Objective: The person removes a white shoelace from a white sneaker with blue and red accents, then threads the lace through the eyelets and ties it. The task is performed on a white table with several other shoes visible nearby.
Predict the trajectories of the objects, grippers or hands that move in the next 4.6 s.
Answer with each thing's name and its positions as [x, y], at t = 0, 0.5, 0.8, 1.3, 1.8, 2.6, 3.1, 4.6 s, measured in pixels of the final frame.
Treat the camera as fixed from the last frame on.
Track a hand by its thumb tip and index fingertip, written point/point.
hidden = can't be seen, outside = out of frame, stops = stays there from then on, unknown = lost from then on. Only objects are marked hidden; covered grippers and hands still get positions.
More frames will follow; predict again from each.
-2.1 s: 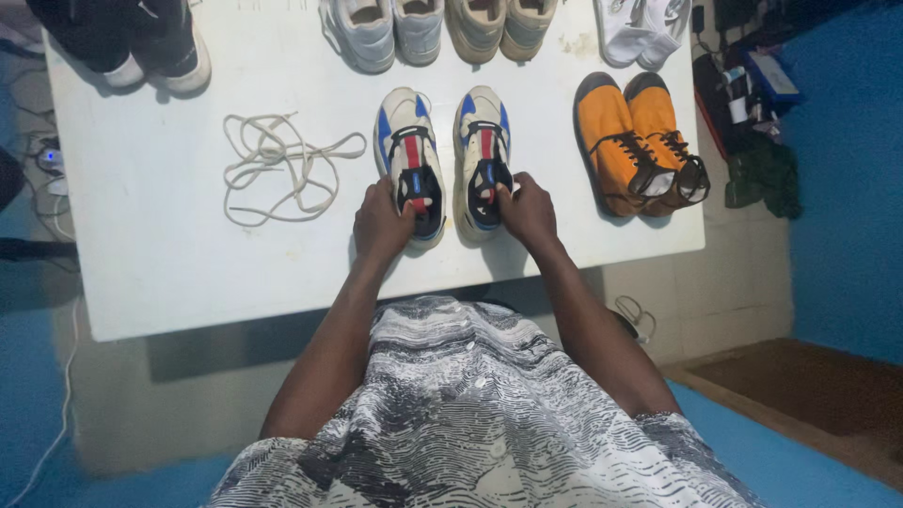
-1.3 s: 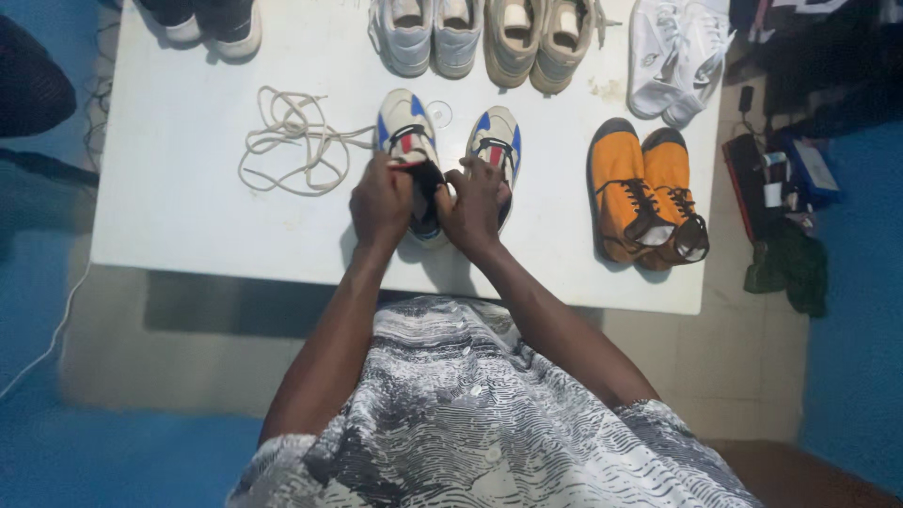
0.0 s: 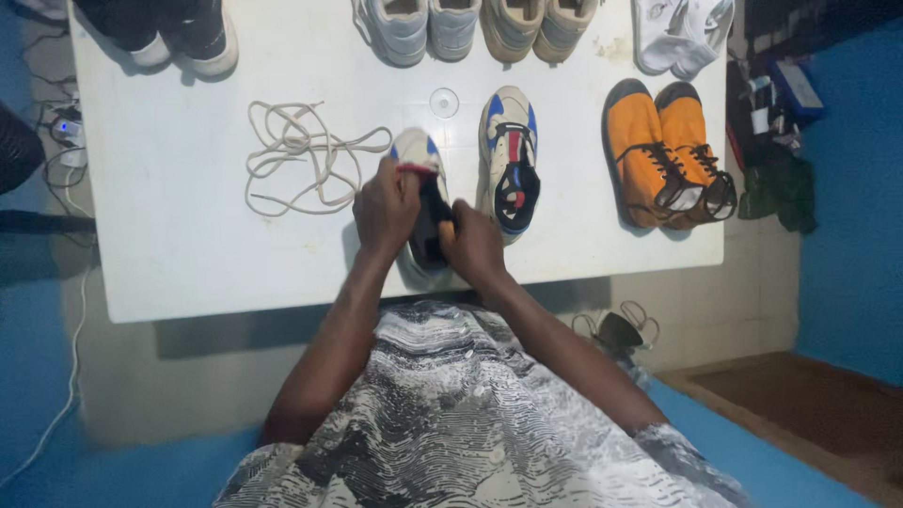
white sneaker with blue and red accents: [422, 200] [439, 141] [442, 133] [443, 115] [434, 121] [424, 132] [428, 123] [443, 125]
white sneaker with blue and red accents: [509, 164] [509, 164] [528, 158] [548, 144] [543, 140] [497, 152] [507, 144] [519, 145]
white shoelace: [310, 148] [310, 148] [310, 148] [310, 148] [310, 148] [310, 148] [310, 148] [319, 116]
left hand: [410, 171]/[401, 175] [449, 155]/[439, 124] [448, 163]/[456, 123] [469, 148]/[481, 106] [451, 138]/[457, 118] [445, 164]/[442, 138] [443, 150]/[398, 110] [329, 88]/[327, 86]
right hand: [444, 225]/[455, 222] [467, 164]/[474, 161] [537, 161]/[550, 144] [566, 166]/[576, 152] [505, 158]/[516, 133] [457, 142]/[467, 140] [486, 132]/[496, 125] [388, 139]/[397, 87]

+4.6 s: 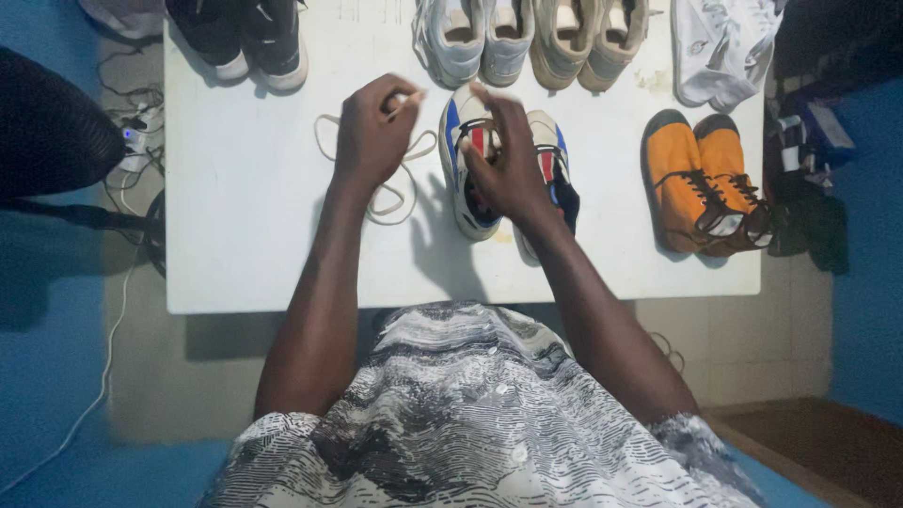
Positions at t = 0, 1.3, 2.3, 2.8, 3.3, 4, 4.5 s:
white sneaker with blue and red accents: [470, 159] [470, 159] [470, 159] [482, 125] [460, 139] [489, 139] [489, 139]
white sneaker with blue and red accents: [552, 179] [552, 179] [552, 179] [552, 179] [537, 165] [608, 179] [608, 179]
white shoelace: [395, 127] [552, 51] [640, 141] [640, 106] [626, 145] [593, 153] [625, 169]
white shoelace: [384, 183] [478, 147] [422, 150] [471, 135] stops
left hand: [414, 100]/[411, 99] [447, 12]/[457, 12] [422, 182]/[418, 152] [562, 157]/[544, 149] [514, 183]/[493, 171] [552, 156]/[545, 165] [601, 148]/[578, 157]
right hand: [466, 146]/[479, 101] [706, 58]/[711, 57] [692, 115]/[684, 139] [710, 63]/[695, 81] [682, 111]/[679, 115] [629, 135]/[623, 140] [651, 177]/[661, 163]

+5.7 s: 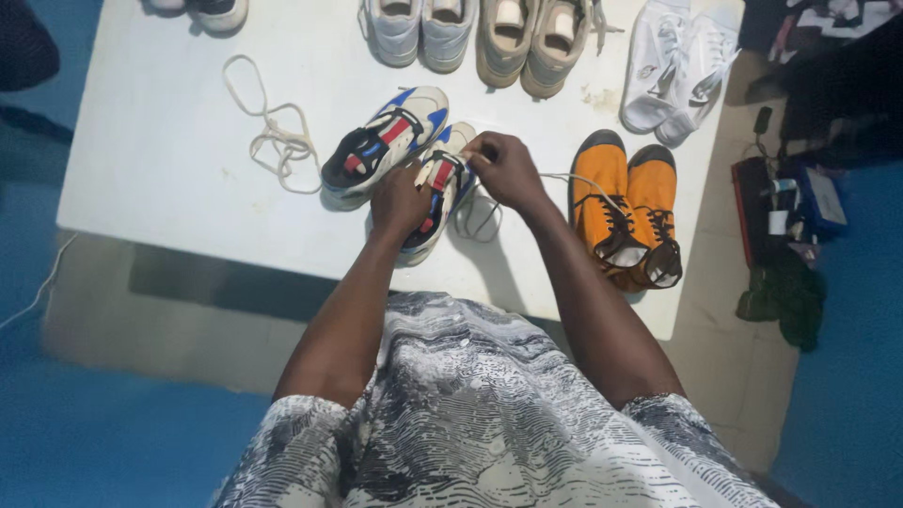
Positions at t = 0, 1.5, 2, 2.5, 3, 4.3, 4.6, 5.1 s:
white sneaker with blue and red accents: [437, 189] [460, 193] [462, 198] [460, 204] [449, 223] [363, 232] [361, 230] [408, 233]
white shoelace: [491, 200] [501, 214] [503, 214] [507, 209] [501, 214] [449, 221] [448, 220] [461, 218]
left hand: [426, 182]/[421, 169] [443, 202]/[451, 167] [441, 197]/[448, 166] [438, 200]/[442, 172] [440, 204]/[446, 186] [383, 209]/[385, 205] [386, 208]/[385, 206] [403, 197]/[401, 195]
right hand: [467, 157]/[467, 156] [479, 177]/[474, 165] [472, 177]/[468, 168] [464, 182]/[459, 170] [459, 188]/[465, 171] [386, 217]/[402, 212] [391, 216]/[399, 210] [417, 268]/[424, 268]

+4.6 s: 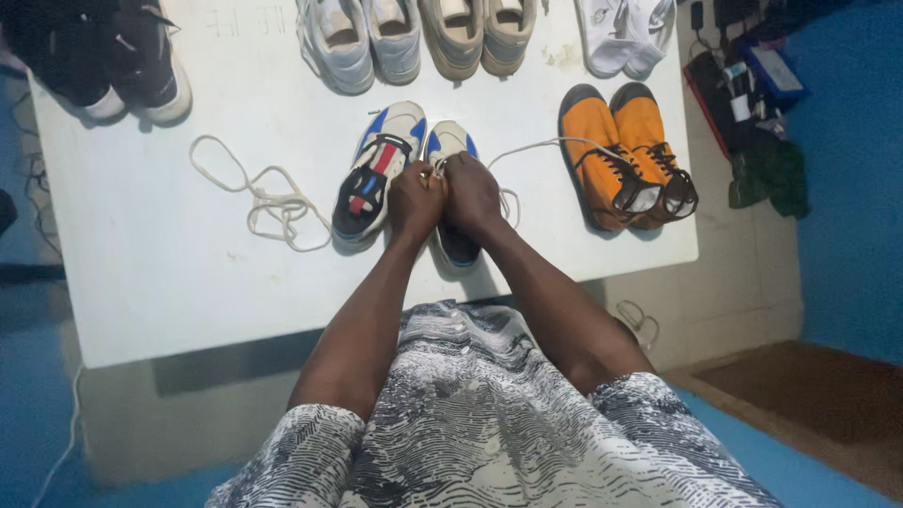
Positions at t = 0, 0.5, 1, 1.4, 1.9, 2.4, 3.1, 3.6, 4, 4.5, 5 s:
white sneaker with blue and red accents: [453, 193] [501, 183] [490, 190] [488, 168] [488, 168] [488, 168] [488, 168] [488, 168] [488, 168] [467, 177] [446, 176]
white shoelace: [501, 169] [520, 161] [535, 172] [478, 147] [476, 131] [477, 134] [451, 126] [461, 110] [464, 139] [451, 150] [433, 149]
left hand: [436, 176]/[433, 175] [448, 161]/[445, 160] [434, 154]/[427, 153] [443, 122]/[457, 134] [289, 80]/[315, 84] [312, 111]/[287, 109] [482, 146]/[477, 140] [457, 111]/[445, 118] [446, 145]/[447, 149] [453, 183]/[457, 181] [431, 180]/[439, 166]
right hand: [444, 183]/[450, 175] [499, 222]/[504, 220] [542, 284]/[549, 281] [486, 129]/[482, 132] [526, 182]/[524, 184] [582, 127]/[586, 121] [504, 100]/[508, 101] [463, 111]/[466, 90] [480, 134]/[488, 134] [473, 155]/[474, 156] [459, 153]/[459, 151]

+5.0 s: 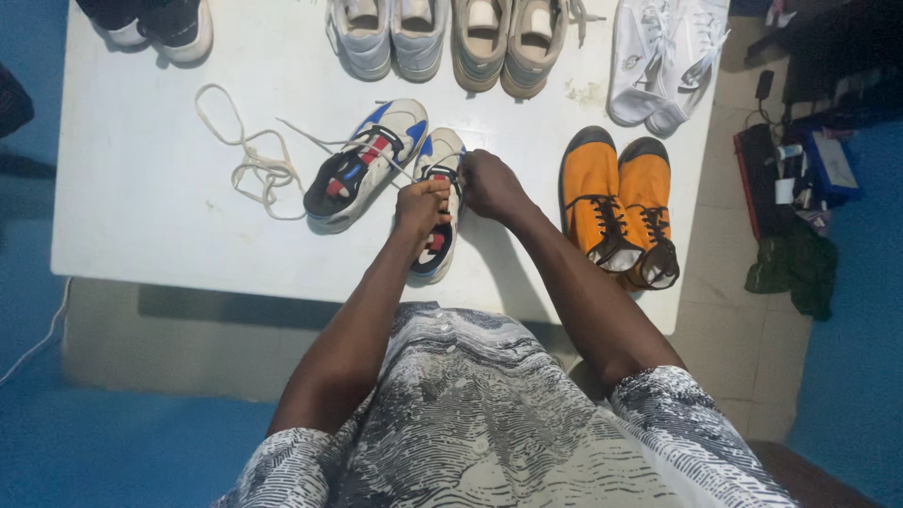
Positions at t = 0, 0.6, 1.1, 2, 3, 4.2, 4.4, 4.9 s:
white sneaker with blue and red accents: [436, 205] [435, 197] [441, 198] [441, 199] [436, 204] [481, 187] [491, 184] [488, 158]
white shoelace: [446, 171] [449, 168] [464, 171] [469, 170] [469, 188] [496, 162] [503, 155] [479, 133]
left hand: [437, 200]/[449, 188] [443, 196]/[453, 183] [450, 194]/[455, 181] [443, 182]/[438, 181] [449, 194]/[445, 197] [488, 232]/[486, 199] [498, 222]/[497, 195] [385, 91]/[386, 92]
right hand: [469, 181]/[470, 179] [466, 177]/[464, 174] [472, 185]/[470, 178] [441, 232]/[468, 187] [459, 217]/[467, 226] [486, 184]/[485, 183] [481, 186]/[478, 189] [527, 115]/[520, 115]

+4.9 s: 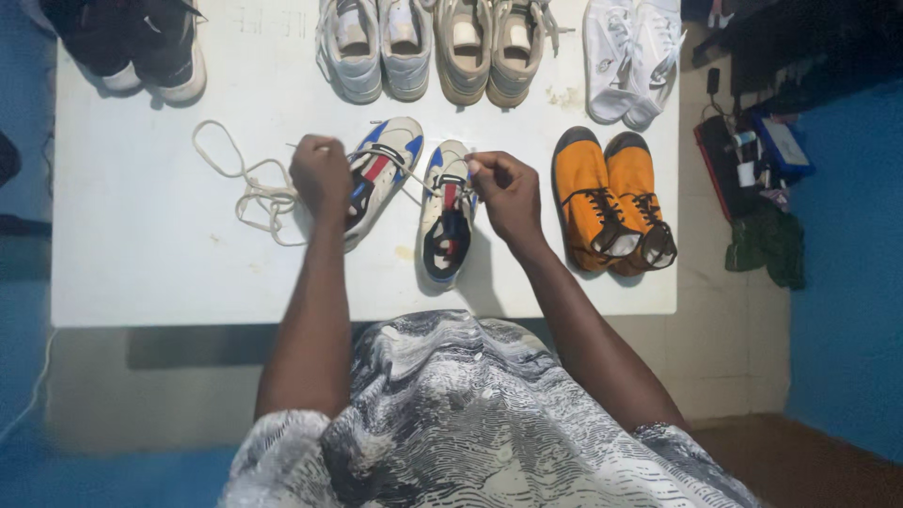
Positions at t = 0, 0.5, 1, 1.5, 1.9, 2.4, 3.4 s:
white sneaker with blue and red accents: [447, 212] [447, 212] [447, 212] [447, 212] [447, 212] [430, 196] [449, 202]
white shoelace: [430, 181] [405, 151] [406, 166] [457, 157] [461, 162] [435, 169] [481, 184]
left hand: [332, 145]/[334, 144] [306, 138]/[296, 146] [391, 135]/[392, 123] [453, 152]/[451, 139] [459, 174]/[462, 142] [452, 246]/[435, 206] [465, 231]/[450, 196]
right hand: [473, 165]/[467, 163] [437, 171]/[438, 169] [432, 160]/[437, 156] [460, 149]/[458, 151] [464, 150]/[467, 156] [448, 121]/[457, 126] [497, 135]/[514, 147]

